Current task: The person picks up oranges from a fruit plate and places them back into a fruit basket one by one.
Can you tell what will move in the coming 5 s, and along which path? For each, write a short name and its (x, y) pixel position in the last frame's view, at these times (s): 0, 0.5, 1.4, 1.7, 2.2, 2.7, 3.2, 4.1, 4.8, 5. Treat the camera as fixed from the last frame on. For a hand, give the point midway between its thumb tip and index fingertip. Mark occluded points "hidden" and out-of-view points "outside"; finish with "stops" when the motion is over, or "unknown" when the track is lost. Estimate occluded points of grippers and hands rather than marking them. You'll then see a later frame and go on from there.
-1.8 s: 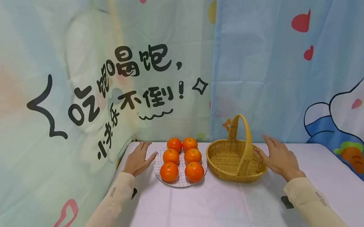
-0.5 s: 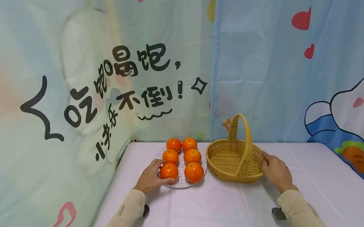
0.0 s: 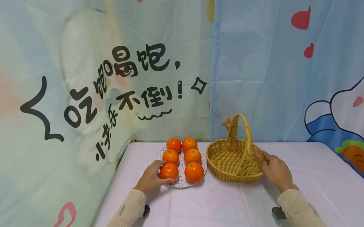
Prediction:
orange: (169, 172) (169, 172) (174, 158) (185, 155) (201, 155) (213, 155) (219, 158) (224, 162) (227, 164) (227, 166)
left hand: (184, 167) (183, 167) (189, 155) (199, 151) (215, 150) (226, 151) (233, 153) (238, 157) (240, 160) (241, 162)

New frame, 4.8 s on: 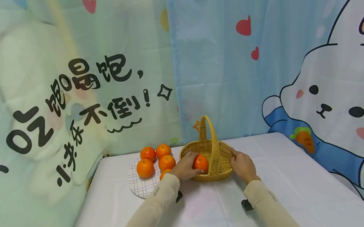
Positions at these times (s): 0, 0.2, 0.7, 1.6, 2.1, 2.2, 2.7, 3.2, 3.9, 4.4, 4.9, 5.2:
orange: (166, 175) (166, 175) (166, 175) (166, 175) (166, 175) (166, 175) (166, 175) (166, 175) (166, 178) (167, 175) (177, 165) (187, 158)
left hand: (212, 158) (212, 160) (211, 160) (205, 157) (193, 160) (190, 160) (182, 166) (181, 171) (182, 171) (181, 169) (190, 159) (198, 153)

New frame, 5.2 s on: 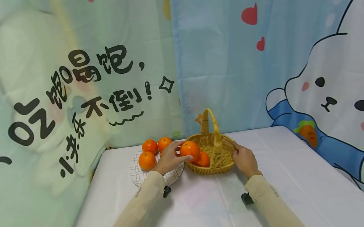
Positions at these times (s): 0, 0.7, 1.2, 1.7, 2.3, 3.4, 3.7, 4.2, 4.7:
orange: (190, 152) (211, 148) (217, 151) (218, 153) (221, 158) stops
left hand: (201, 147) (221, 143) (226, 146) (227, 148) (230, 153) (218, 145) (205, 143) (182, 144) (168, 148)

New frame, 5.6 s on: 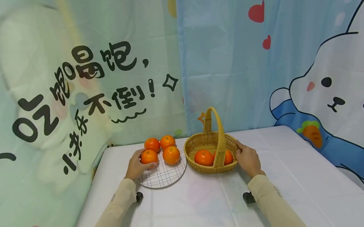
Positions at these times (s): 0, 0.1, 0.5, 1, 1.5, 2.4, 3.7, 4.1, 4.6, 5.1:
orange: (149, 158) (149, 158) (148, 157) (152, 149) (168, 143) (188, 140) (220, 144) stops
left hand: (166, 153) (166, 153) (165, 152) (168, 143) (182, 137) (202, 135) (205, 137) (199, 137) (195, 137) (188, 140)

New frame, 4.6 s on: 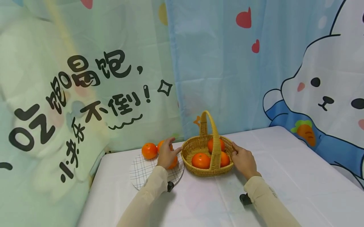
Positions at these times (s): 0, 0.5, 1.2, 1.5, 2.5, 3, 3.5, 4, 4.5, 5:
orange: (172, 161) (172, 161) (172, 161) (168, 159) (169, 158) (170, 150) (180, 141) (190, 141) (192, 143) (194, 144)
left hand: (191, 140) (185, 143) (182, 151) (182, 152) (182, 151) (183, 144) (192, 135) (201, 135) (204, 137) (206, 138)

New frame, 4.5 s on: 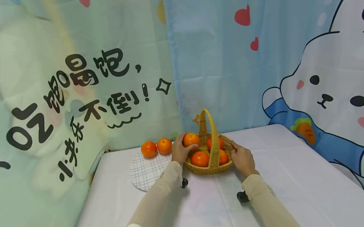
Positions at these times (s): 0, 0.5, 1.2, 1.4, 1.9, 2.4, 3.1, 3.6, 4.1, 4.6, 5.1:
orange: (191, 141) (193, 143) (194, 145) (200, 147) stops
orange: (148, 149) (148, 149) (148, 149) (148, 149) (148, 149) (148, 149) (148, 149) (148, 149) (149, 150) (147, 147) (156, 135)
left hand: (203, 136) (205, 137) (205, 138) (205, 138) (199, 137) (186, 137) (165, 138) (164, 141) (164, 143) (162, 139) (171, 129)

